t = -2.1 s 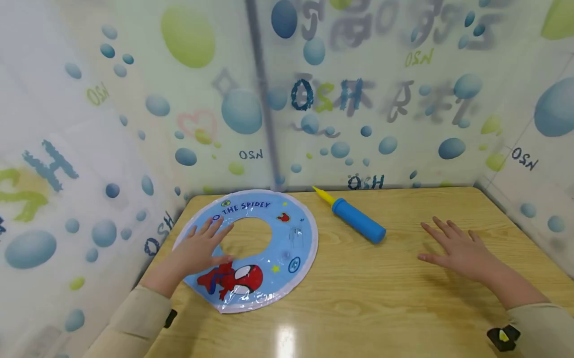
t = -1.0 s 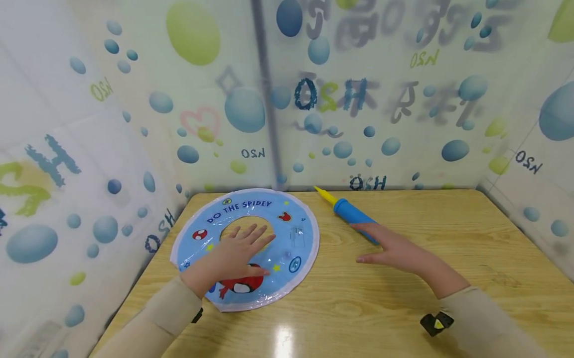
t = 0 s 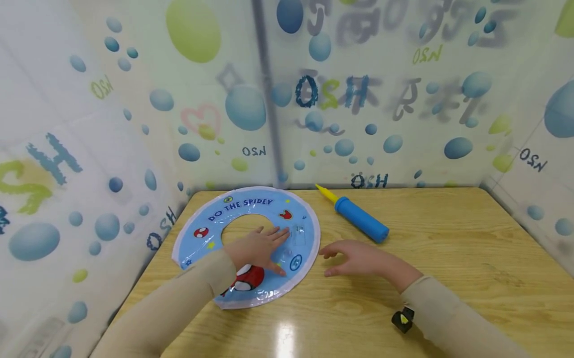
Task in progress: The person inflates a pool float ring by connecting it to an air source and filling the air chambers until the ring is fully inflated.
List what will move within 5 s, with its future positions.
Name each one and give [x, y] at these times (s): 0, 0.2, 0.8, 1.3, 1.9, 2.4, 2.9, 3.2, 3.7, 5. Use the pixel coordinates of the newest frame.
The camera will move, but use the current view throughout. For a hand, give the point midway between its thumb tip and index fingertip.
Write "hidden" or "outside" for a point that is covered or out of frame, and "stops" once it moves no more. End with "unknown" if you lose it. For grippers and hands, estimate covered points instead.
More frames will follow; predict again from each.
blue Spider-Man pool float ring: [248, 245] [248, 245] [264, 246] [277, 248] [283, 247] stops
right hand: [317, 263] [316, 263] [319, 264] [326, 268] [332, 270] [332, 271] [323, 269] [319, 267] stops

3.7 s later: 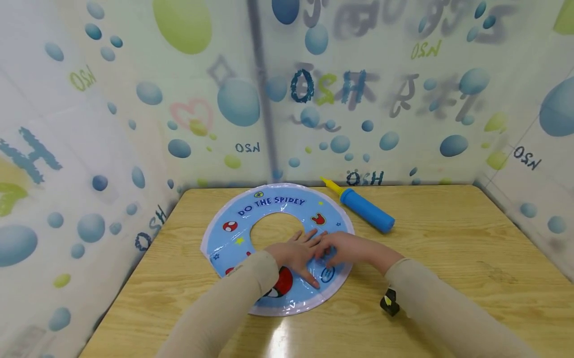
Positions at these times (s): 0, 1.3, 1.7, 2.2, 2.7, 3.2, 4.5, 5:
right hand: [316, 263] [316, 264] [317, 263] [317, 264] [318, 265] [320, 265] [359, 235] [373, 226]

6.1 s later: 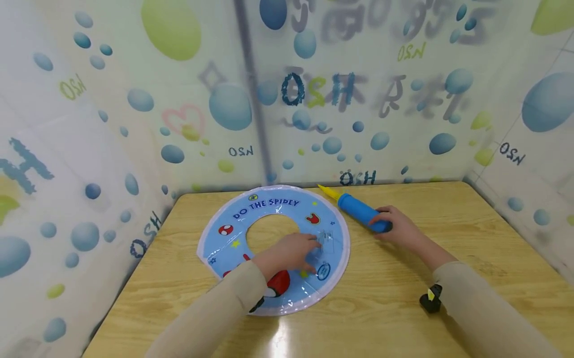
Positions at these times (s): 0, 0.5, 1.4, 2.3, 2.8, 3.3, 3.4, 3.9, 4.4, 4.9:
blue hand pump with yellow nozzle: [361, 211] [365, 215] [380, 224] [395, 255] [393, 255] [393, 253] [391, 251] [380, 235] [374, 229] [360, 228]
right hand: [368, 232] [376, 231] [404, 231] [431, 250] [427, 251] [427, 247] [423, 243] [408, 219] [399, 210] [376, 210]

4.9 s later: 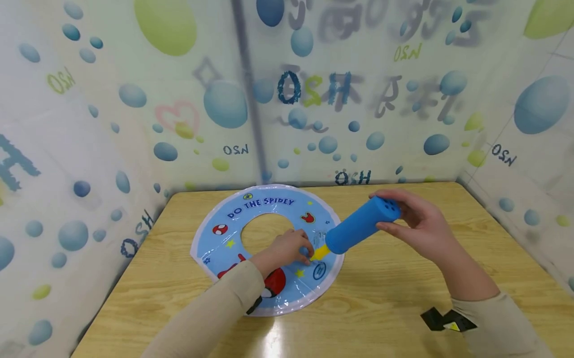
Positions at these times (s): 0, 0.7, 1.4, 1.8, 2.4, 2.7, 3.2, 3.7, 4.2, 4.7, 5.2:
blue Spider-Man pool float ring: [268, 248] [268, 248] [268, 248] [267, 248] [268, 248] [268, 247] [268, 248] [265, 248] [247, 247] [236, 244] [234, 244]
blue hand pump with yellow nozzle: [357, 228] [360, 225] [341, 226] [338, 225] [359, 237] [372, 245] [388, 260] [387, 270] [362, 267] [344, 261] [339, 262]
left hand: [307, 262] [308, 262] [307, 261] [308, 261] [308, 263] [308, 263] [308, 263] [304, 262] [284, 262] [270, 261] [285, 262]
right hand: [373, 210] [380, 205] [350, 209] [345, 207] [376, 225] [394, 233] [421, 259] [409, 273] [385, 271] [366, 262] [360, 262]

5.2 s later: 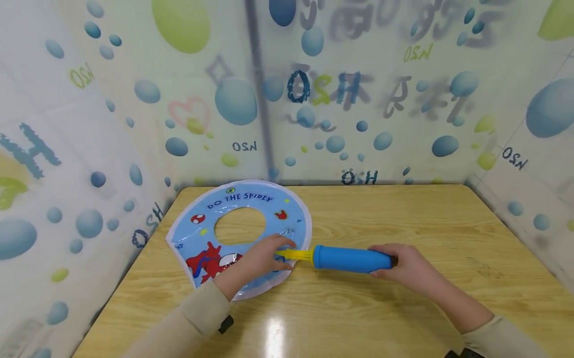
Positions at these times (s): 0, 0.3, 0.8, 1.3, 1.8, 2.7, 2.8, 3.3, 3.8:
blue hand pump with yellow nozzle: [343, 260] [342, 258] [340, 259] [346, 261] [373, 257] [400, 258] [399, 260] [363, 259] [346, 253]
left hand: [290, 258] [303, 259] [315, 260] [314, 262] [312, 260] [303, 258] [302, 259] [306, 258] [310, 259]
right hand: [364, 260] [363, 259] [360, 260] [371, 260] [404, 253] [447, 255] [446, 257] [400, 259] [378, 248]

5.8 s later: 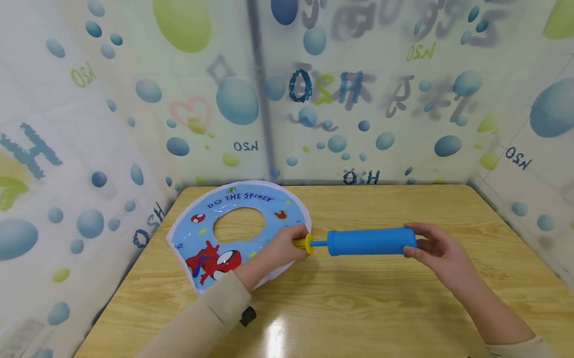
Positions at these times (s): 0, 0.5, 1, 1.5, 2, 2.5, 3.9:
blue hand pump with yellow nozzle: [361, 242] [396, 241] [365, 250] [344, 250] [375, 249] [387, 252] [384, 243]
left hand: [305, 248] [297, 248] [301, 249] [305, 252] [297, 254] [293, 253] [292, 251]
right hand: [401, 238] [444, 237] [406, 252] [379, 250] [420, 247] [433, 250] [430, 240]

